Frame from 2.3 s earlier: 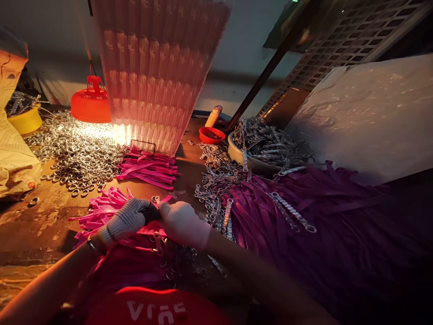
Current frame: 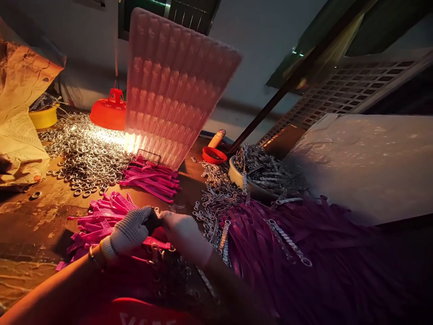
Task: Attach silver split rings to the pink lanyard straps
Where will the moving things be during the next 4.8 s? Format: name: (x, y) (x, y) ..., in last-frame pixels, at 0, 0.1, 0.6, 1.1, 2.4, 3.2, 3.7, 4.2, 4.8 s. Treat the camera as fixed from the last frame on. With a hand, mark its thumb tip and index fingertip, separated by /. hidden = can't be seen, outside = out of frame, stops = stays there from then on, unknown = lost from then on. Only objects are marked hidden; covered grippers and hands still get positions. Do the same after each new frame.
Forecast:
silver ring clasp: (158, 212) (160, 212) (192, 200) (178, 205) (161, 210) (157, 230) hidden hidden hidden
pink lanyard strap: hidden hidden hidden (147, 182) (152, 235) (143, 216) (146, 202) hidden hidden
silver ring clasp: hidden hidden hidden hidden hidden hidden (192, 198) (143, 216) (155, 215)
right hand: (162, 222)/(162, 223) (162, 226)/(162, 228) (195, 202)/(187, 200) (180, 203)/(174, 200) (165, 213)/(163, 205) (152, 241)/(161, 235) (192, 200)/(191, 198) (148, 222)/(137, 216) (159, 219)/(156, 208)

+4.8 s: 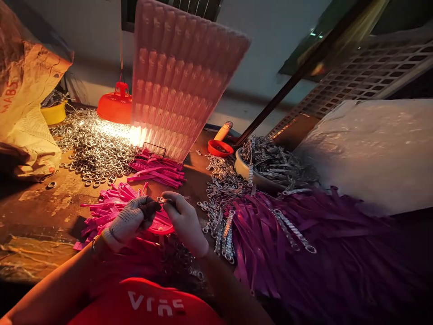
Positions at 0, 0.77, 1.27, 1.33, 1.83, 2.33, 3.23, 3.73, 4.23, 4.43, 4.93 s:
silver ring clasp: (161, 200) (169, 194) (195, 192) (195, 193) (179, 183) (174, 187) (168, 197) hidden hidden hidden hidden
pink lanyard strap: hidden hidden (166, 165) (166, 165) (147, 204) (160, 221) (155, 198) hidden hidden hidden hidden
silver ring clasp: hidden hidden hidden hidden hidden hidden hidden (200, 201) (187, 202) (179, 202) (154, 203)
left hand: (158, 204)/(154, 212) (165, 202)/(161, 204) (188, 181)/(186, 180) (188, 181)/(185, 179) (176, 178)/(171, 186) (173, 198)/(170, 201) unknown
right hand: (165, 204)/(162, 195) (170, 204)/(167, 206) (200, 194)/(192, 193) (199, 195)/(193, 193) (183, 186)/(179, 183) (177, 191)/(173, 189) (164, 212)/(171, 207) (202, 203)/(200, 202) (157, 211)/(151, 206) (156, 210)/(149, 206) (158, 198)/(160, 192)

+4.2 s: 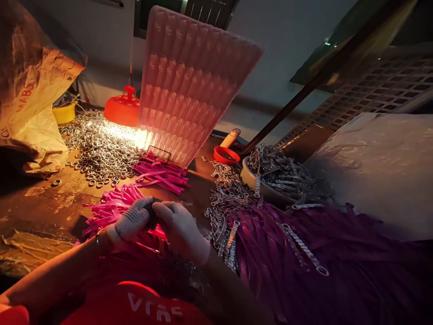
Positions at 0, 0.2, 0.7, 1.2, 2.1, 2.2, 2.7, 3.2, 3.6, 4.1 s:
silver ring clasp: (189, 207) (182, 207) (156, 207) (154, 203) (155, 206) (156, 206) (167, 203) (187, 210) (178, 192) (169, 206)
pink lanyard strap: hidden hidden hidden hidden hidden hidden hidden (162, 173) (147, 208) (157, 228)
left hand: (156, 210)/(160, 211) (154, 214)/(157, 215) (154, 206)/(158, 205) (150, 215)/(156, 199) (153, 212)/(151, 215) (155, 214)/(152, 217) (161, 201)/(162, 204) unknown
right hand: (159, 215)/(152, 210) (157, 215)/(151, 210) (160, 203)/(163, 197) (160, 202)/(159, 196) (157, 204)/(154, 197) (157, 206)/(155, 202) (168, 207)/(163, 209) (189, 209)/(180, 206) (183, 197)/(177, 189) (172, 207)/(168, 200)

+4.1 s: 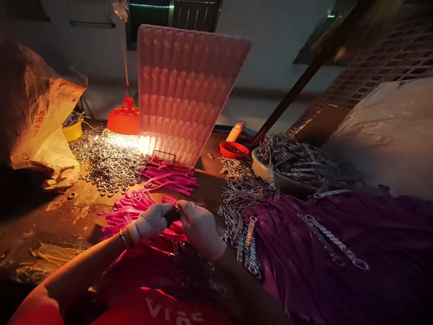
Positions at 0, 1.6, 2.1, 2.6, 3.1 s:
pink lanyard strap: (169, 232) (160, 217) (157, 227) hidden hidden
silver ring clasp: hidden hidden (216, 208) (174, 206) (182, 204)
left hand: (174, 217)/(175, 222) (140, 200)/(141, 199) (148, 204)/(150, 197) (168, 213)/(172, 200) (176, 211)/(179, 211)
right hand: (181, 210)/(177, 203) (223, 211)/(220, 208) (217, 207)/(215, 207) (176, 214)/(170, 208) (184, 205)/(180, 204)

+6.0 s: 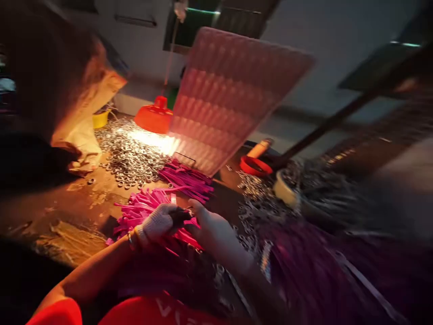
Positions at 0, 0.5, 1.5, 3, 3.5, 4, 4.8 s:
silver ring clasp: hidden hidden (229, 218) (209, 215) (211, 203) (198, 211) (201, 218)
pink lanyard strap: hidden hidden hidden (210, 173) (189, 216) (192, 227) (189, 213)
left hand: (186, 216)/(190, 224) (187, 223)/(190, 226) (197, 209)/(194, 207) unknown
right hand: (190, 219)/(191, 204) (190, 224)/(194, 220) (228, 221)/(226, 218) (211, 220)/(208, 211) (215, 207)/(209, 203) (204, 217)/(201, 211) (199, 224)/(201, 224)

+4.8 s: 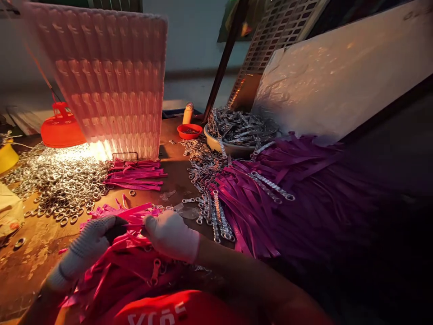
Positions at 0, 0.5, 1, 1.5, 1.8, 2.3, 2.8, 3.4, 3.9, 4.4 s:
silver ring clasp: hidden (185, 203) (164, 202) (132, 231) (134, 231) (133, 227) (128, 231) (136, 221) (170, 197) (163, 206)
left hand: (122, 233)/(129, 229) (104, 226)/(110, 215) (126, 233)/(137, 224) (131, 244)/(138, 233) (131, 248)/(134, 224) (129, 248)/(133, 223) (127, 235)/(130, 232) (134, 233)/(132, 222) (155, 184)/(156, 183) unknown
right hand: (146, 231)/(150, 227) (191, 204)/(186, 200) (169, 207)/(160, 199) (137, 234)/(127, 228) (137, 233)/(131, 227) (139, 229)/(133, 224) (131, 232)/(126, 229) (139, 230)/(140, 233) (174, 198)/(169, 197) (166, 206)/(160, 204)

